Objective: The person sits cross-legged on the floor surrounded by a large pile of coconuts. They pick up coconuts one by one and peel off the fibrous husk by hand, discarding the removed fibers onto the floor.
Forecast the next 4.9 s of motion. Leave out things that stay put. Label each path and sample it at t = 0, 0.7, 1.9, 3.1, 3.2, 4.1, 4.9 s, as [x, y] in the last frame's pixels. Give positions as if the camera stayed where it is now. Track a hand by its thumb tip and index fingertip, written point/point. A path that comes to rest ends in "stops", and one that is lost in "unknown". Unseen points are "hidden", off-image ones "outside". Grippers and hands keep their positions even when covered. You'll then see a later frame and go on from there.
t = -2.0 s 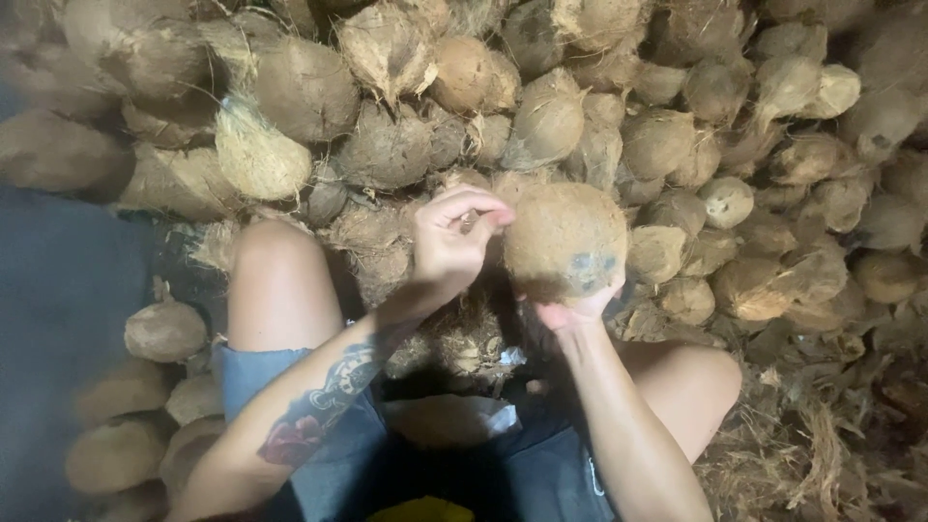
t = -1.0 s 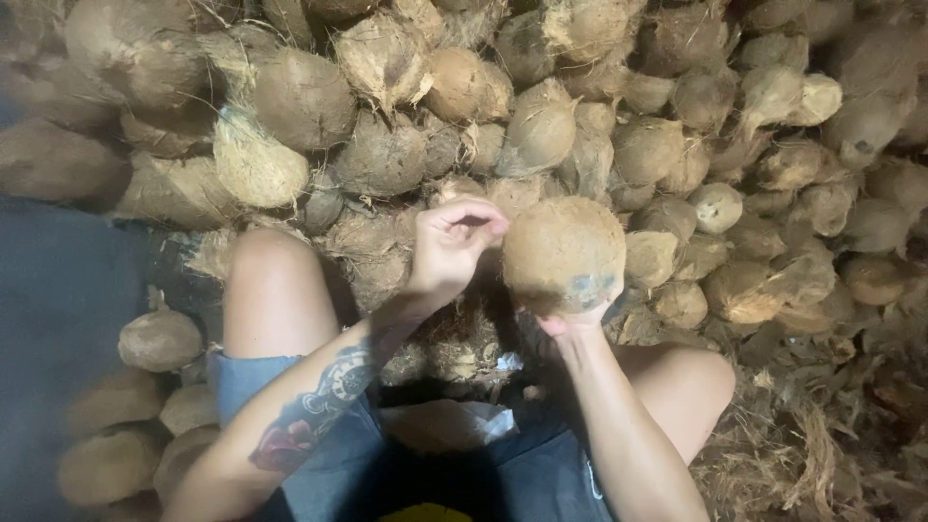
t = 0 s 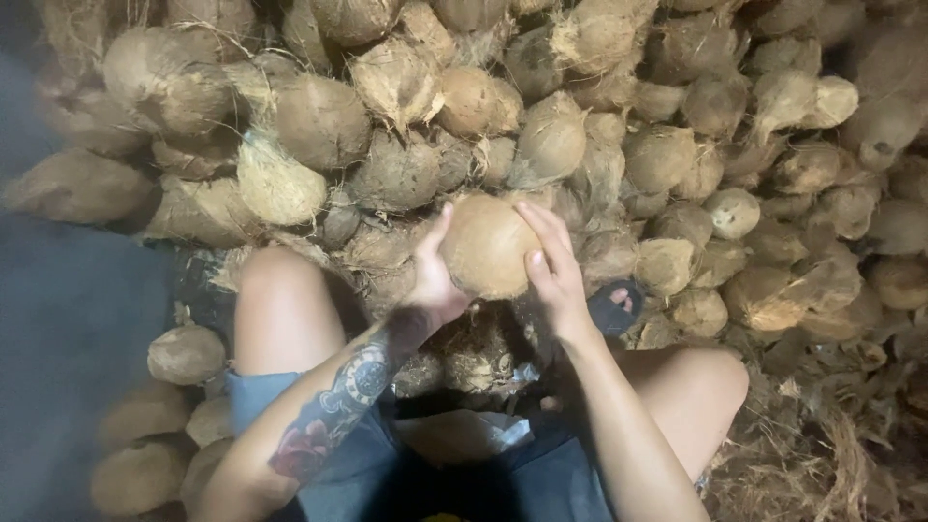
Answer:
smooth round dehusked coconut: [490, 248] [476, 254] [460, 281] [476, 271] [476, 271] [481, 270] [520, 249]
left hand: [451, 189]/[480, 198] [446, 207]/[469, 199] [445, 251]/[470, 214] [461, 242]/[478, 204] [461, 238]/[480, 203] [459, 260]/[499, 209] [500, 255]/[489, 200]
right hand: [533, 249]/[522, 205] [543, 259]/[553, 262] [498, 262]/[486, 252] [565, 238]/[555, 254] [578, 232]/[571, 247] [559, 237]/[543, 250] [580, 213]/[539, 209]

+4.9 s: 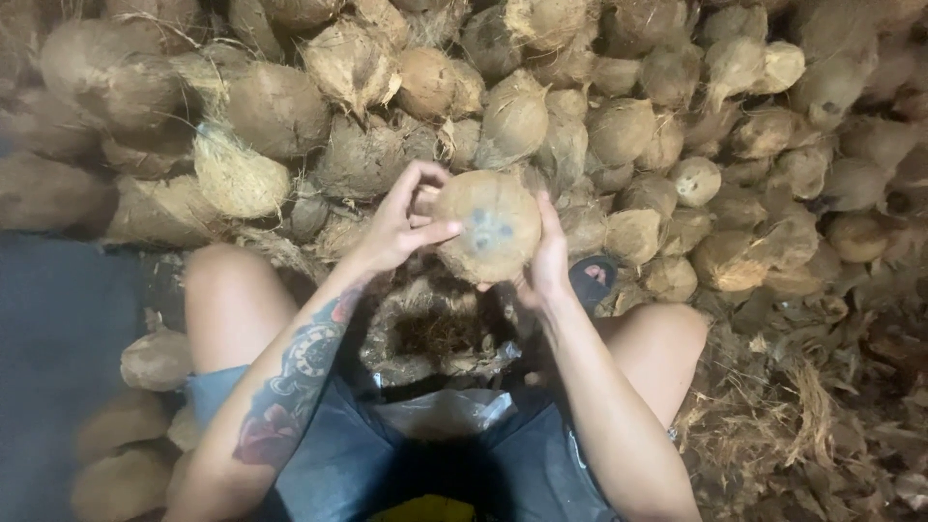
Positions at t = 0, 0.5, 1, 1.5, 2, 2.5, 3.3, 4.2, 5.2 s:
smooth round dehusked coconut: [487, 226] [466, 219] [435, 222] [435, 218] [430, 217] [446, 219] [457, 258] [428, 251] [435, 254]
left hand: [467, 232]/[453, 180] [461, 209]/[440, 180] [428, 185]/[421, 211] [424, 184]/[410, 210] [421, 185]/[405, 207] [432, 200]/[418, 206] [466, 269]/[454, 208] [407, 242]/[421, 200] [432, 219]/[428, 222]
right hand: [541, 185]/[503, 186] [508, 206]/[520, 173] [460, 225]/[477, 197] [492, 199]/[489, 208] [454, 222]/[465, 217] [480, 212]/[494, 203] [492, 225]/[499, 243] [472, 219]/[463, 212] [476, 223]/[479, 236]

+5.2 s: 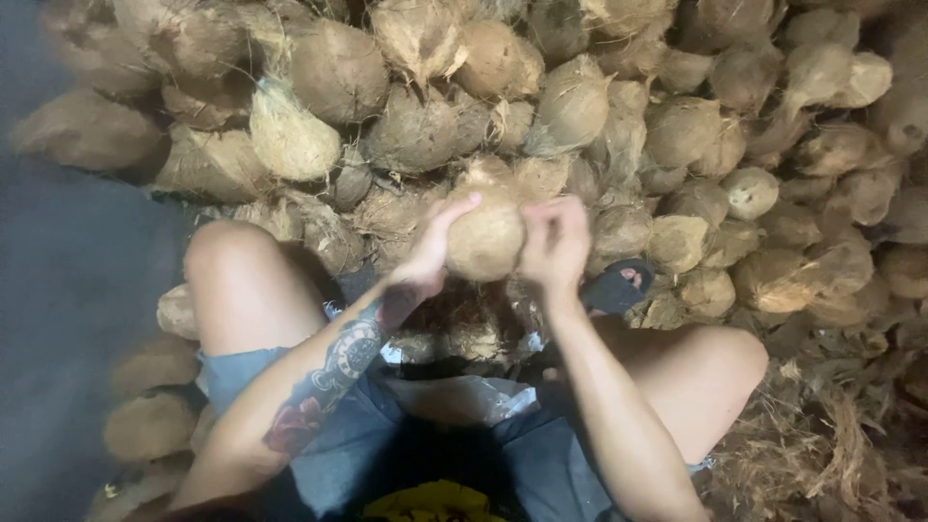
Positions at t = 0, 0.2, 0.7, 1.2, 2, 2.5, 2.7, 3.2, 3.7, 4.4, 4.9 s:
smooth round dehusked coconut: [483, 235] [480, 229] [479, 239] [480, 243] [484, 254] [477, 257] [482, 256] [482, 244] [476, 237] [476, 240] [492, 241]
left hand: [488, 199]/[477, 201] [477, 211]/[467, 189] [485, 242]/[481, 186] [480, 246]/[485, 185] [496, 274]/[505, 199] [498, 271]/[500, 210] [496, 276]/[498, 208] [502, 273]/[492, 198] [495, 262]/[481, 185] [493, 266]/[481, 185] [504, 231]/[502, 185]
right hand: [527, 208]/[528, 221] [571, 197]/[566, 203] [516, 227]/[517, 234] [517, 227]/[523, 243] [521, 219]/[525, 226] [497, 230]/[502, 234] [531, 208]/[532, 215] [515, 217]/[517, 229] [499, 234]/[506, 224] [531, 210]/[531, 203] [545, 209]/[501, 198]

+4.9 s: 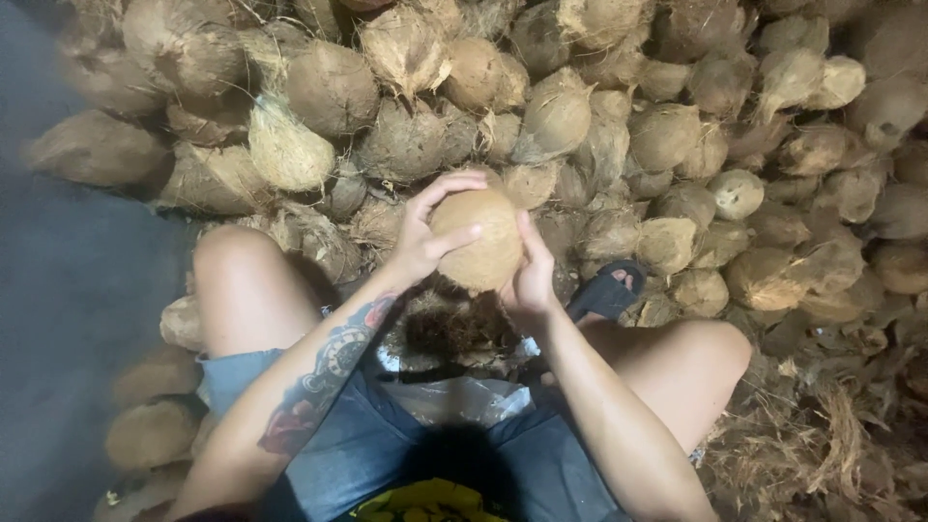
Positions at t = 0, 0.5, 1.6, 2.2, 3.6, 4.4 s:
smooth round dehusked coconut: [477, 239] [518, 219] [493, 246] [487, 241] [536, 215] [482, 251]
left hand: [487, 228]/[484, 186] [476, 191]/[473, 173] [486, 217]/[486, 217] [464, 161]/[466, 174] [493, 181]/[507, 194] [449, 239]/[478, 259]
right hand: [525, 206]/[485, 199] [579, 201]/[548, 185] [528, 233]/[505, 189] [531, 230]/[503, 182] [538, 173]/[549, 189] [502, 225]/[510, 227]

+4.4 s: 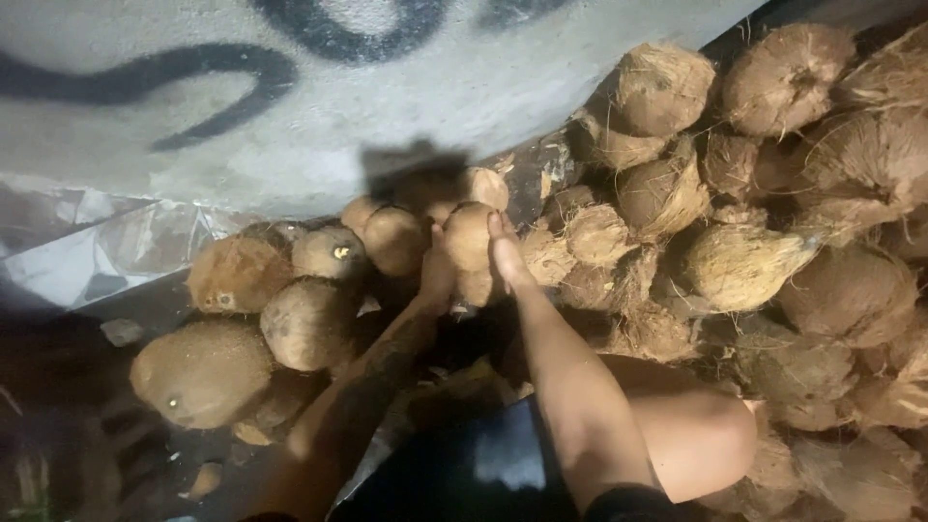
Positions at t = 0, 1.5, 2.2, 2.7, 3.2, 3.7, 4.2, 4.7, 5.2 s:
fibrous brown coconut: [607, 222] [607, 222] [585, 239] [553, 233] [464, 228] [447, 200] [447, 184] [456, 186] [483, 213]
left hand: [435, 223]/[466, 244] [474, 163]/[480, 183] [454, 201]/[455, 191] [470, 220]/[477, 189] [465, 257]/[459, 181] [463, 244]/[447, 164] [479, 226]/[440, 150] [478, 244]/[455, 151] [504, 269]/[485, 177]
right hand: [491, 211]/[501, 213] [568, 222]/[566, 222] [594, 235]/[593, 212] [558, 216]/[581, 236] [509, 192]/[509, 198] [469, 170]/[486, 196] [484, 168]/[478, 192] [466, 152]/[484, 167] [569, 142]/[532, 164]

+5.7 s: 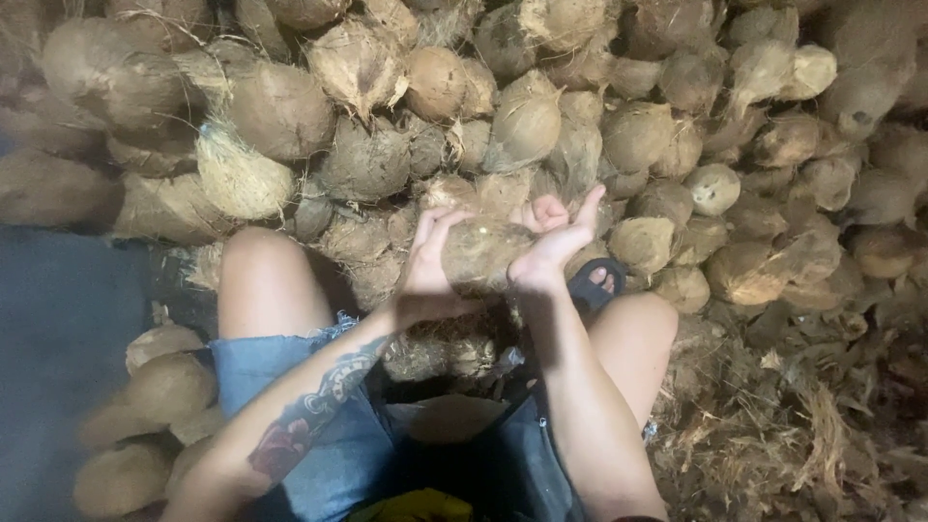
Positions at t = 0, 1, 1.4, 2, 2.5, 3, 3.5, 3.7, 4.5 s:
fibrous brown coconut: [480, 255] [452, 248] [448, 242] [448, 237] [422, 232] [434, 231] [435, 243] [433, 232] [428, 228]
tuft of brown husk fibers: hidden [496, 196] [504, 190] [536, 193] [511, 193] [540, 197] [467, 200] [515, 204] [506, 202]
left hand: [487, 301]/[472, 216] [443, 254]/[425, 207] [433, 227]/[449, 226] [415, 224]/[438, 216] [377, 218]/[407, 204] [394, 218]/[418, 206] [429, 238]/[439, 224] [419, 247]/[418, 196] [391, 204]/[417, 204]
right hand: [611, 191]/[544, 219] [523, 196]/[514, 200] [506, 195]/[502, 200] [548, 199]/[554, 202] [494, 216]/[501, 204] [550, 200]/[546, 226] [489, 227]/[493, 222] [516, 221]/[520, 213] [507, 214]/[511, 207]

